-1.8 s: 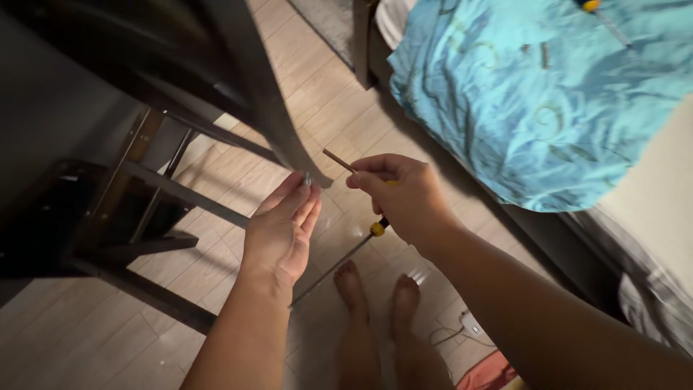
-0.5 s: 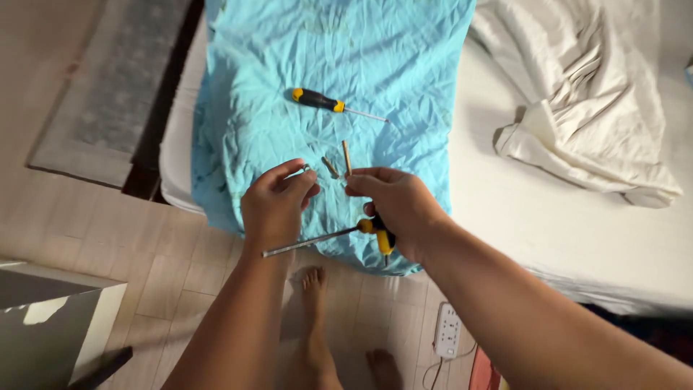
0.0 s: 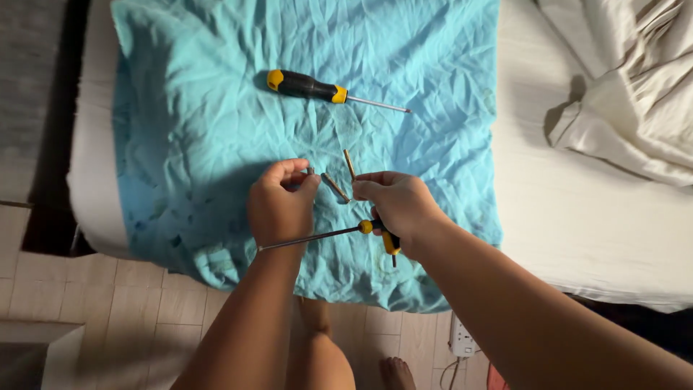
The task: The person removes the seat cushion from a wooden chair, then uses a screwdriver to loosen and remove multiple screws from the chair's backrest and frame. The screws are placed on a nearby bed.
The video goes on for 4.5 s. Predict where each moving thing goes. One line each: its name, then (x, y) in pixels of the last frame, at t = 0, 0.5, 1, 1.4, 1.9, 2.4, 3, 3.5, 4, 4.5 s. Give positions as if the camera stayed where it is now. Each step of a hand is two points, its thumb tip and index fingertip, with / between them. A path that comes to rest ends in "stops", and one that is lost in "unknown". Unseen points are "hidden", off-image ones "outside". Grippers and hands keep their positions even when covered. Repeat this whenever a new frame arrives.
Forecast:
yellow and black T-handle hex key: (366, 226) (382, 228) (415, 331) outside outside hidden outside outside outside outside
long metal bolt: (350, 165) (334, 189) stops
small metal barrel nut: (311, 170) (306, 184) stops
left hand: (316, 176)/(304, 164) (294, 200)/(293, 171) (272, 360)/(267, 330) outside outside unknown
right hand: (355, 188)/(352, 189) (375, 198)/(373, 189) (427, 305)/(413, 272) outside outside unknown

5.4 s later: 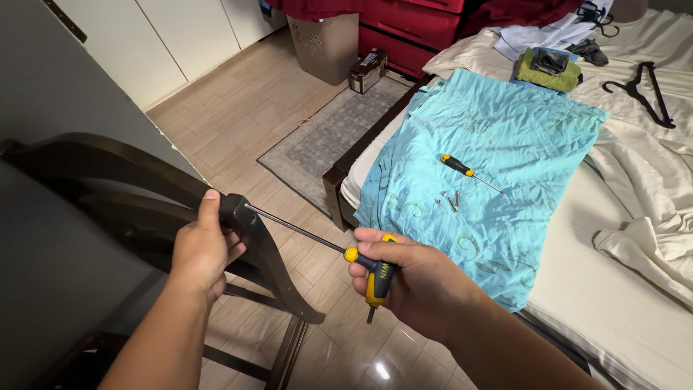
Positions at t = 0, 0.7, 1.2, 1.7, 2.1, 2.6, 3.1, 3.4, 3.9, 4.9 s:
yellow and black T-handle hex key: (351, 255) (333, 253) (334, 255) (327, 253) (316, 245) (274, 261) (194, 316) (167, 350) (168, 364) (135, 353)
dark wooden chair: (162, 255) (163, 250) (172, 247) (175, 244) (257, 247) (238, 254) (245, 226) (246, 245) (234, 226) (216, 265)
left hand: (212, 192)/(237, 218) (230, 183)/(241, 201) (225, 176)/(237, 192) (221, 137)/(255, 162) (234, 186)/(249, 179) (79, 181)/(54, 179) (95, 169)/(79, 193) (119, 182)/(104, 171) (93, 171)/(57, 164) (133, 286)/(133, 267)
right hand: (369, 245)/(359, 237) (351, 241)/(344, 233) (350, 242)/(344, 236) (346, 240)/(340, 234) (331, 238)/(324, 226) (291, 255)/(290, 238) (204, 324)/(226, 295) (171, 350)/(197, 321) (169, 368)/(196, 334) (136, 355)/(173, 327)

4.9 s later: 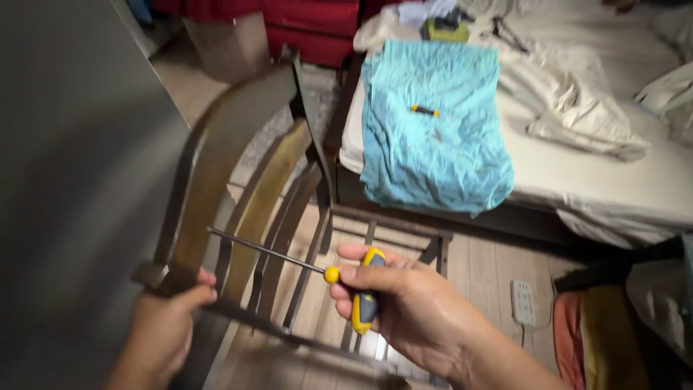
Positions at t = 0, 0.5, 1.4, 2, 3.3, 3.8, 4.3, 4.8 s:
yellow and black T-handle hex key: (331, 275) (352, 241) (405, 230) (419, 222) (435, 195) (450, 197) (452, 205) (453, 203)
dark wooden chair: (292, 238) (279, 231) (277, 237) (272, 295) (305, 288) (295, 265) (313, 257) (303, 259)
round-headed metal bolt: hidden hidden (245, 358) hidden (337, 297) (347, 226) (351, 224) (356, 221)
left hand: (212, 290)/(205, 272) (294, 303)/(282, 298) (178, 222)/(214, 247) (239, 318)/(250, 323) (232, 293)/(243, 301) (326, 199)/(322, 227) (339, 201)/(334, 212) (329, 203)/(337, 235)
right hand: (351, 261)/(343, 251) (369, 234)/(361, 222) (424, 218)/(399, 209) (443, 215)/(417, 206) (452, 186)/(442, 184) (456, 194)/(462, 191) stops

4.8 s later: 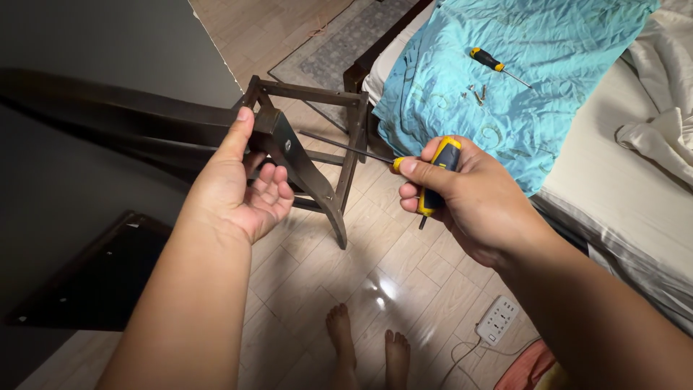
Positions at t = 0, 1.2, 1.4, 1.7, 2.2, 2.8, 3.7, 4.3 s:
yellow and black T-handle hex key: (400, 165) (384, 171) (382, 162) (377, 165) (369, 169) (368, 174) (372, 177) (371, 170)
dark wooden chair: (206, 163) (195, 158) (194, 152) (204, 155) stops
round-headed metal bolt: (288, 145) (280, 148) (277, 145) (273, 148) (266, 155) (267, 151) (272, 154) (270, 148)
left hand: (244, 110)/(266, 153) (234, 107)/(265, 146) (231, 104)/(263, 143) (247, 142)/(263, 165) (306, 149)/(314, 151) (303, 150)/(313, 147) (304, 148)/(313, 152) (295, 151)/(303, 149)
right hand: (406, 159)/(422, 155) (391, 180)/(382, 175) (413, 198)/(395, 197) (401, 193)/(390, 191) (450, 181)/(446, 132) (428, 184)/(412, 139) (431, 198)/(428, 127) (405, 182)/(395, 163)

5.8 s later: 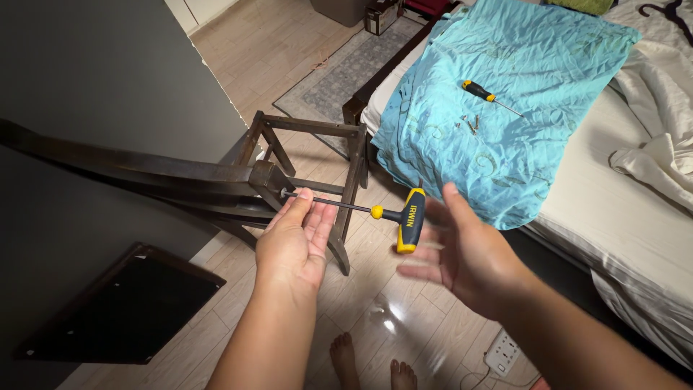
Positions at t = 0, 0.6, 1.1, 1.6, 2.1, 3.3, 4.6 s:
yellow and black T-handle hex key: (377, 212) (373, 214) (378, 210) (382, 204) (382, 196) (382, 199) (382, 209)
left hand: (305, 195)/(303, 196) (311, 191)/(311, 196) (311, 191)/(313, 193) (311, 189)/(317, 180) (288, 177)/(300, 180) (301, 181)/(304, 182) (291, 188)/(300, 184)
right hand: (445, 191)/(408, 207) (420, 243)/(380, 210) (411, 225)/(400, 206) (436, 195)/(405, 220) (430, 227)/(396, 191) (427, 230)/(397, 202) (407, 224)/(431, 149)

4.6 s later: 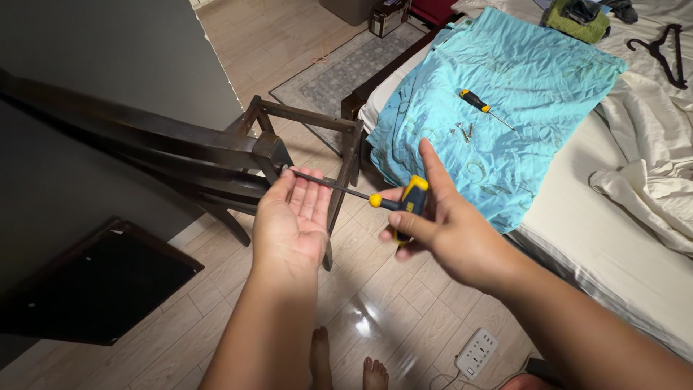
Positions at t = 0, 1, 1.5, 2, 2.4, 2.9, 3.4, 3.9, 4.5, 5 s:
left hand: (285, 172)/(295, 169) (301, 174)/(297, 172) (305, 175)/(302, 177) (302, 175)/(304, 174) (303, 176)/(305, 175) (299, 175)/(307, 173) (299, 177)/(309, 172) (303, 174)/(305, 169) (293, 172)/(297, 164) (282, 168)/(289, 182)
right hand: (400, 217)/(429, 146) (392, 210)/(386, 190) (408, 229)/(394, 164) (394, 228)/(391, 190) (419, 206)/(394, 225) (414, 231)/(388, 205) (403, 212)/(393, 201) (434, 197)/(400, 232) (415, 221)/(409, 176) (405, 201)/(389, 216)

